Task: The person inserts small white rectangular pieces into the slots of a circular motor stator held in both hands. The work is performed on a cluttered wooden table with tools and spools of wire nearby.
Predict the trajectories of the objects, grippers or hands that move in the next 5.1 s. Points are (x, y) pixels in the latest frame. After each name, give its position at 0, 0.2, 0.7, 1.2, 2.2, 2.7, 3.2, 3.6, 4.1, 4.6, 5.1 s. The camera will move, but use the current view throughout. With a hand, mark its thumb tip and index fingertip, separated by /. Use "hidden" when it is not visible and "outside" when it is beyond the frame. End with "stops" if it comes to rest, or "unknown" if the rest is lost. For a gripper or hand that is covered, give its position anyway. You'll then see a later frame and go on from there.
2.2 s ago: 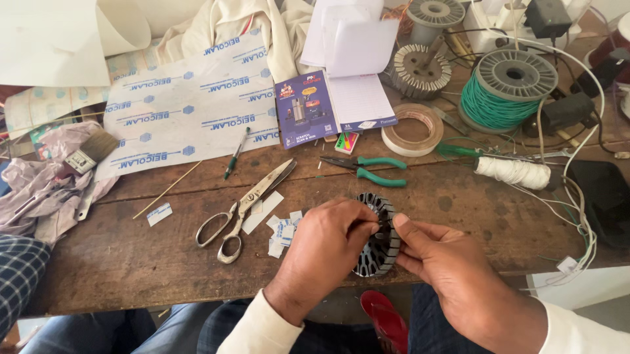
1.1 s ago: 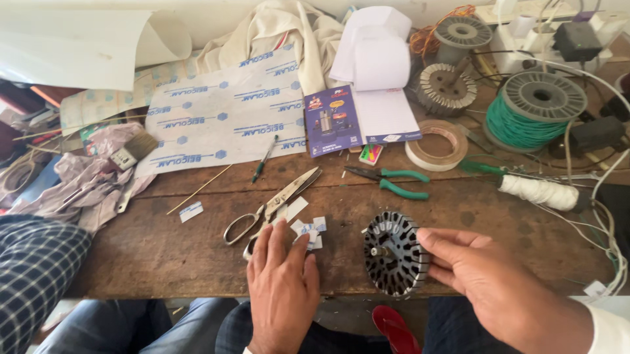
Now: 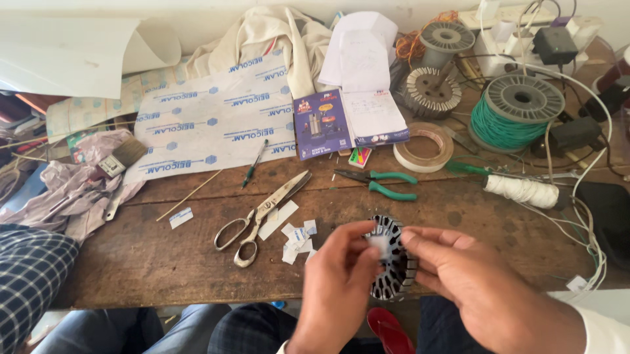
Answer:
black slotted motor stator: (390, 259) (398, 274) (389, 258) (391, 259) (391, 262) (393, 263) (392, 263) (392, 263) (385, 257) (385, 260) (397, 275)
small white paper piece: (377, 246) (399, 234) (380, 242) (383, 247) hidden hidden hidden hidden hidden hidden hidden
small white paper piece: (310, 257) (310, 257) (310, 257) (310, 257) (310, 257) (310, 257) (310, 257) (310, 257) (315, 259) (337, 280) (398, 242)
left hand: (370, 255)/(367, 231) (396, 247)/(399, 217) (381, 250)/(378, 233) (385, 256)/(383, 242) (386, 255)/(380, 248) (389, 254)/(386, 249) (388, 254)/(384, 251) (388, 254)/(386, 250) (319, 281)/(304, 255) (329, 285)/(329, 275) (398, 259)/(398, 225)
right hand: (414, 233)/(406, 238) (407, 232)/(401, 240) (413, 233)/(402, 240) (411, 239)/(404, 247) (416, 247)/(403, 256) (417, 247)/(405, 258) (417, 247)/(406, 258) (417, 247)/(405, 258) (419, 235)/(403, 251) (400, 244)/(401, 241) (404, 238)/(403, 243)

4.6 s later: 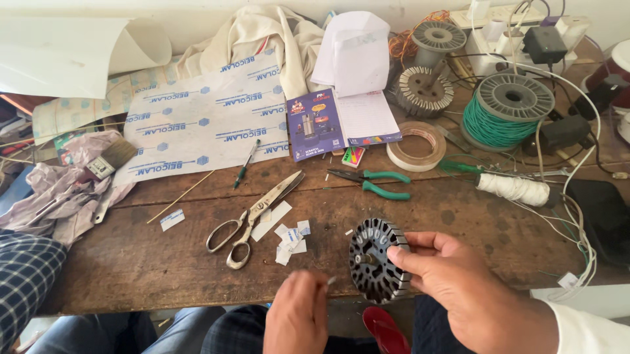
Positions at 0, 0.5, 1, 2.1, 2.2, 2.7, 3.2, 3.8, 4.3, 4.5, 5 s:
black slotted motor stator: (379, 261) (391, 275) (385, 261) (387, 259) (387, 260) (387, 260) (388, 260) (379, 260) (379, 256) stops
small white paper piece: (331, 281) (392, 242) (378, 243) (383, 248) (383, 243) hidden hidden hidden hidden hidden hidden
small white paper piece: hidden hidden hidden hidden hidden hidden hidden hidden (296, 269) (305, 280) (369, 237)
left hand: (323, 286)/(323, 276) (391, 259)/(391, 225) (380, 254)/(377, 236) (383, 255)/(383, 242) (380, 254)/(377, 238) (382, 251)/(380, 247) (383, 252)/(380, 248) (288, 246)/(289, 237) (309, 292)/(286, 261) (315, 304)/(299, 277) (367, 243)/(368, 223)
right hand: (394, 244)/(394, 241) (398, 238)/(396, 243) (407, 237)/(400, 244) (411, 240)/(398, 249) (410, 241)/(397, 248) (411, 243)/(394, 254) (411, 246)/(397, 254) (412, 244)/(401, 255) (406, 239)/(402, 248) (398, 245)/(400, 247) (406, 235)/(398, 236)

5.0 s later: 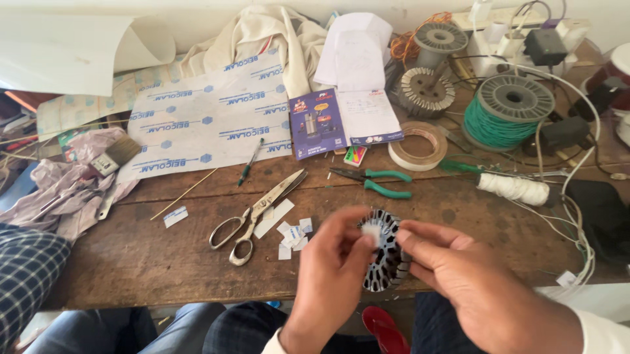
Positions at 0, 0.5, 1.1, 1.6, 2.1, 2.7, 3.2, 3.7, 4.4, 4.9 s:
small white paper piece: (371, 234) (380, 229) (381, 238) (385, 236) (389, 237) hidden hidden hidden hidden hidden
small white paper piece: (299, 244) (299, 244) (299, 244) (299, 244) (299, 244) (299, 244) (299, 244) (309, 251) (322, 261) (368, 245)
left hand: (369, 240)/(370, 220) (381, 243)/(379, 220) (383, 246)/(383, 233) (384, 243)/(384, 230) (381, 240)/(378, 235) (385, 242)/(382, 239) (385, 242)/(382, 239) (339, 232)/(341, 224) (334, 294)/(320, 258) (360, 253)/(362, 230)
right hand: (407, 232)/(399, 234) (412, 225)/(404, 231) (410, 232)/(397, 241) (412, 235)/(398, 244) (414, 238)/(397, 247) (413, 238)/(396, 250) (416, 240)/(400, 250) (416, 236)/(397, 248) (400, 241)/(406, 240) (409, 230)/(402, 234)

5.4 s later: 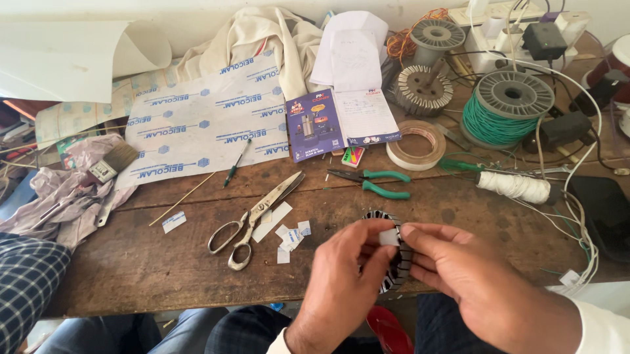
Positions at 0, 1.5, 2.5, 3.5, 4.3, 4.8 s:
small white paper piece: (283, 256) (283, 256) (283, 256) (289, 258) (391, 235) (394, 239)
left hand: (390, 249)/(388, 223) (382, 245)/(379, 232) (385, 245)/(381, 242) (288, 283)/(282, 260) (384, 254)/(380, 249) (395, 256)/(399, 219)
right hand: (414, 226)/(406, 235) (415, 235)/(398, 246) (416, 237)/(400, 251) (418, 228)/(397, 246) (409, 226)/(401, 230) (402, 238)/(392, 242)

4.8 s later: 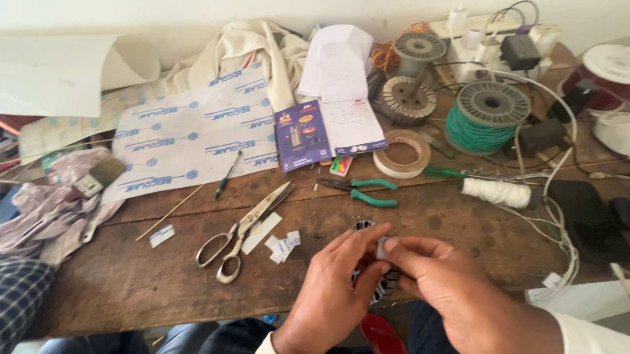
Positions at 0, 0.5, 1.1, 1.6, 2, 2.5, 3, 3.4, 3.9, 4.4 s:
small white paper piece: (383, 248) (369, 246) (372, 248) (371, 246) hidden hidden hidden hidden hidden hidden
small white paper piece: hidden hidden hidden hidden hidden hidden hidden hidden (291, 257) (319, 296)
left hand: (384, 265)/(387, 228) (369, 256)/(366, 239) (372, 258)/(368, 243) (367, 254)/(363, 242) (373, 253)/(369, 249) (373, 254)/(369, 250) (372, 254)/(369, 249) (289, 245)/(288, 238) (306, 281)/(298, 260) (327, 308)/(325, 299)
right hand: (391, 246)/(382, 250) (397, 240)/(389, 247) (397, 243)/(388, 252) (398, 245)/(385, 254) (397, 248)/(382, 257) (399, 248)/(385, 260) (399, 250)/(385, 259) (400, 252)/(387, 256) (406, 244)/(396, 255) (388, 255)/(390, 250)

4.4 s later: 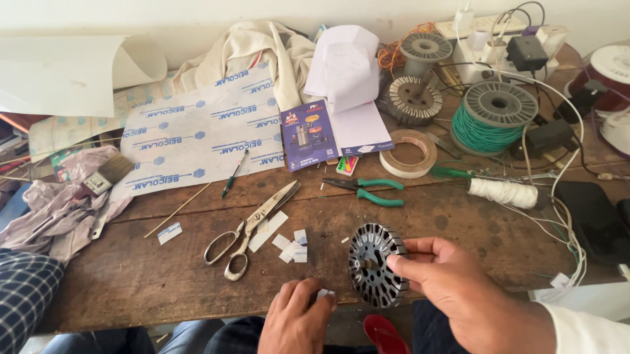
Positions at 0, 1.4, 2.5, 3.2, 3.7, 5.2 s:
small white paper piece: (325, 294) (379, 252) hidden hidden hidden hidden
small white paper piece: (300, 255) (300, 255) (300, 255) (300, 255) (300, 255) (385, 235)
left hand: (332, 306)/(330, 297) (379, 261)/(376, 246) (375, 257)/(372, 250) (381, 257)/(379, 250) (285, 253)/(287, 244) (378, 239)/(387, 230)
right hand: (394, 254)/(395, 249) (402, 246)/(396, 251) (405, 250)/(397, 258) (408, 251)/(399, 260) (407, 248)/(396, 258) (398, 245)/(389, 248)

